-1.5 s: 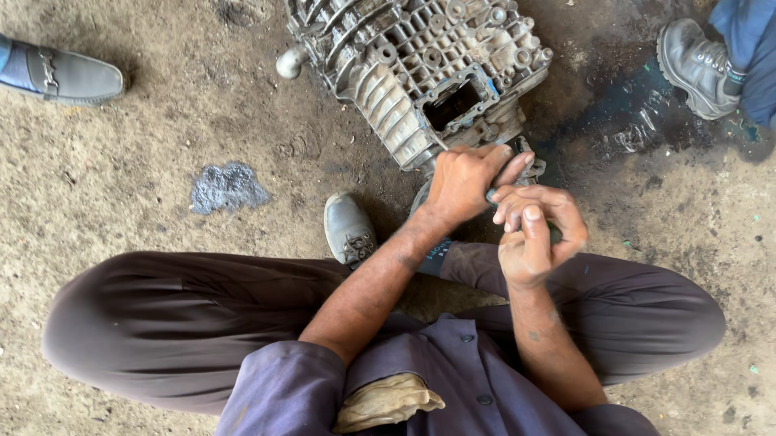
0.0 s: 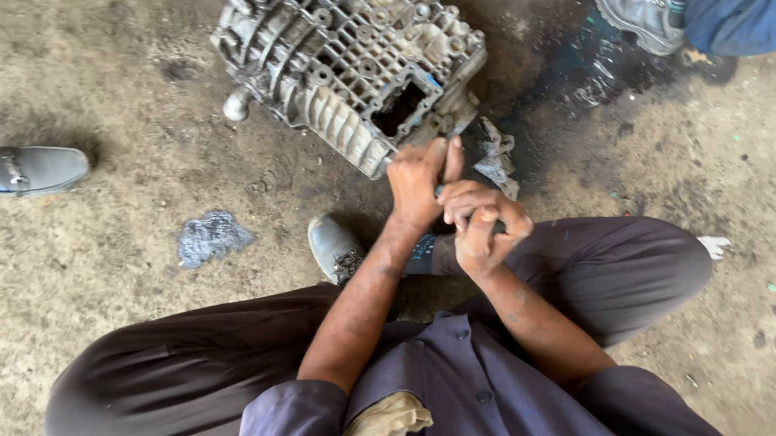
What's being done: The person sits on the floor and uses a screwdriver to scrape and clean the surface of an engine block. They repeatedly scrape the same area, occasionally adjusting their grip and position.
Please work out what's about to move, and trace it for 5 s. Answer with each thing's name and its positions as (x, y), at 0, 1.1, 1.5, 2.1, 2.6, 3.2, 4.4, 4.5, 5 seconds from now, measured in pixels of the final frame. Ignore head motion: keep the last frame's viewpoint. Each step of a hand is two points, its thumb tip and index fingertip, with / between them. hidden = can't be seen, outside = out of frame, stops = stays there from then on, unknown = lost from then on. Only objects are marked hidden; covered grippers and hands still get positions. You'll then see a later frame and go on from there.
green-handled screwdriver: (439, 191) (414, 194) (407, 195) (469, 207) (463, 201) (455, 205) (452, 193) (455, 194) (448, 204)
left hand: (452, 135)/(441, 155) (428, 140)/(420, 144) (426, 151)/(412, 141) (404, 132)/(407, 140) (447, 128)/(459, 137) (431, 168)/(433, 139) (437, 162)/(435, 141) (438, 162)/(436, 141) (437, 168)/(434, 152)
right hand: (486, 206)/(453, 200) (436, 216)/(418, 210) (442, 221)/(421, 198) (468, 213)/(457, 208) (469, 189)/(450, 201) (447, 180)/(432, 155) (444, 172)/(426, 157) (444, 171)/(423, 154) (440, 183)/(425, 169)

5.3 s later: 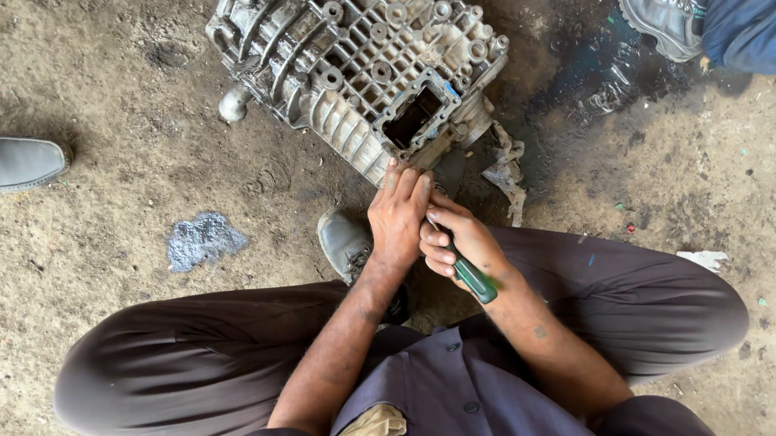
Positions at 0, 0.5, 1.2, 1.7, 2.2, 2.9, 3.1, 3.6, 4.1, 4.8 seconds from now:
green-handled screwdriver: (436, 228) (432, 223) (436, 216) (434, 213) (427, 206) (435, 177) (433, 183) (431, 178) (429, 184) (427, 168)
left hand: (422, 192)/(424, 173) (428, 195)/(426, 177) (433, 192)/(431, 178) (427, 181)/(425, 167) (425, 169)/(424, 158) (432, 149)/(439, 134) (428, 151)/(432, 137) stops
right hand: (430, 205)/(416, 192) (430, 209)/(416, 192) (435, 204)/(420, 189) (431, 196)/(416, 176) (425, 187)/(408, 163) (431, 156)/(420, 142) (429, 162)/(419, 147) (427, 158)/(414, 141) (427, 156)/(419, 141) (425, 156)/(421, 145)

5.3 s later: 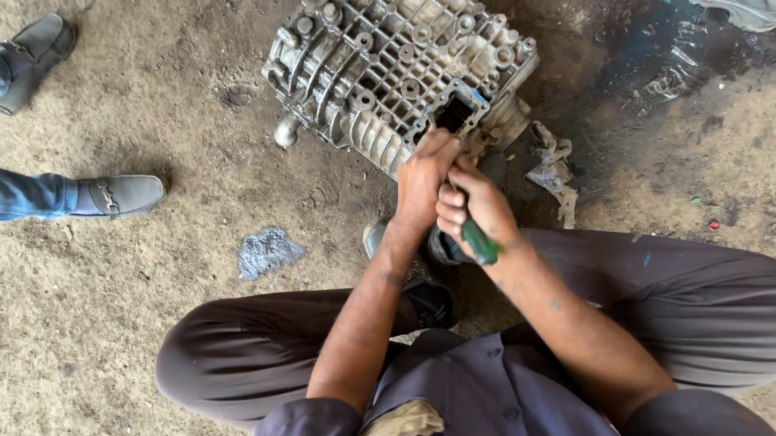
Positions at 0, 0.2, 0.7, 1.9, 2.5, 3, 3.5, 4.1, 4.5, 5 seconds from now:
green-handled screwdriver: (457, 191) (457, 173) (452, 190) (454, 198) (461, 196) (461, 190) (463, 192) (452, 186) (447, 184) (449, 191)
left hand: (455, 150)/(463, 140) (457, 155)/(465, 143) (450, 156)/(458, 142) (457, 167)/(456, 157) (454, 182)/(463, 142) (448, 166)/(456, 134) (440, 172)/(447, 128) (444, 172)/(443, 135) stops
right hand: (455, 165)/(447, 147) (454, 164)/(447, 145) (449, 166)/(446, 155) (452, 181)/(443, 169) (462, 195)/(445, 168) (463, 189)/(452, 159) (455, 185)/(449, 157) (449, 189)/(441, 159) stops

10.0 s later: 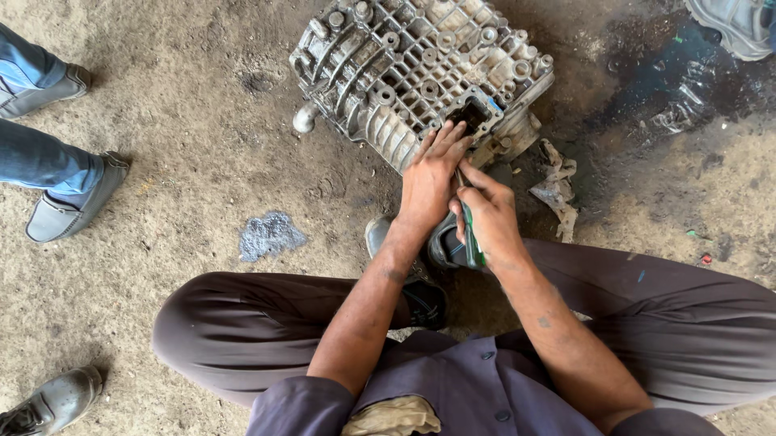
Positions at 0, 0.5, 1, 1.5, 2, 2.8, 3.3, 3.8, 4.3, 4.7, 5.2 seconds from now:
green-handled screwdriver: (463, 194) (463, 200) (462, 183) (460, 189) (463, 176) (459, 171) (460, 198) (458, 208) (460, 208) (465, 197) (465, 203)
left hand: (460, 167)/(468, 137) (459, 170)/(467, 138) (459, 167)/(463, 132) (451, 170)/(455, 131) (445, 162)/(455, 126) (459, 176)/(463, 153) (458, 190)/(467, 156) (454, 192)/(465, 160) (459, 183)/(465, 157) (459, 181)/(471, 154) (460, 179)/(471, 147)
right hand: (464, 194)/(460, 163) (460, 190)/(454, 161) (459, 183)/(452, 156) (457, 183)/(446, 158) (478, 175)/(456, 154) (448, 180)/(453, 174) (451, 205)/(461, 190) (450, 219)/(454, 206) (448, 212)/(453, 203) (456, 209)/(461, 199) (456, 201)/(462, 189)

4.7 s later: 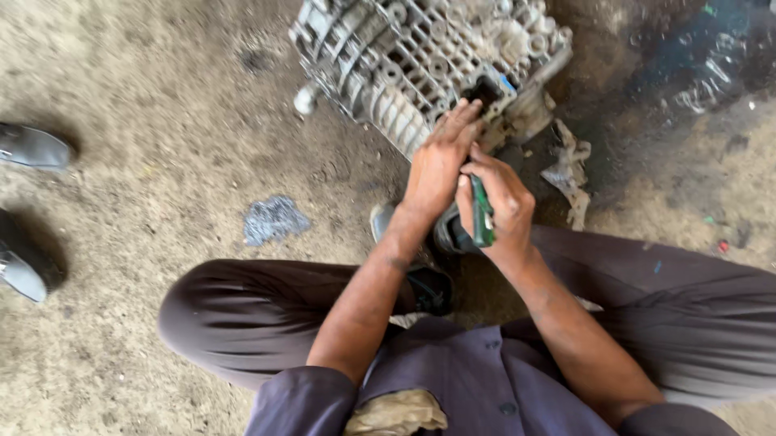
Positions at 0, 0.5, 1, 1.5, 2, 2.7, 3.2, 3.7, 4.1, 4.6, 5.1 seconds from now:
green-handled screwdriver: (473, 172) (473, 178) (472, 179) (469, 178) (472, 163) (466, 169) (469, 185) (506, 178) (558, 159) (570, 158) (578, 137)
left hand: (467, 154)/(481, 125) (468, 152)/(480, 118) (461, 155)/(473, 122) (465, 146)/(476, 120) (463, 146)/(472, 123) (456, 153)/(467, 127) (458, 153)/(472, 125) (492, 158)/(504, 129) (532, 136)/(547, 106) (545, 134)/(561, 97) (542, 131)/(553, 100)
right hand: (464, 185)/(469, 175) (464, 176)/(471, 164) (461, 182)/(466, 172) (460, 181)/(465, 173) (462, 179)/(468, 173) (453, 187)/(461, 179) (457, 185)/(463, 181) (495, 190)/(497, 181) (551, 163)/(547, 148) (559, 155)/(554, 143) (620, 156)/(624, 124)

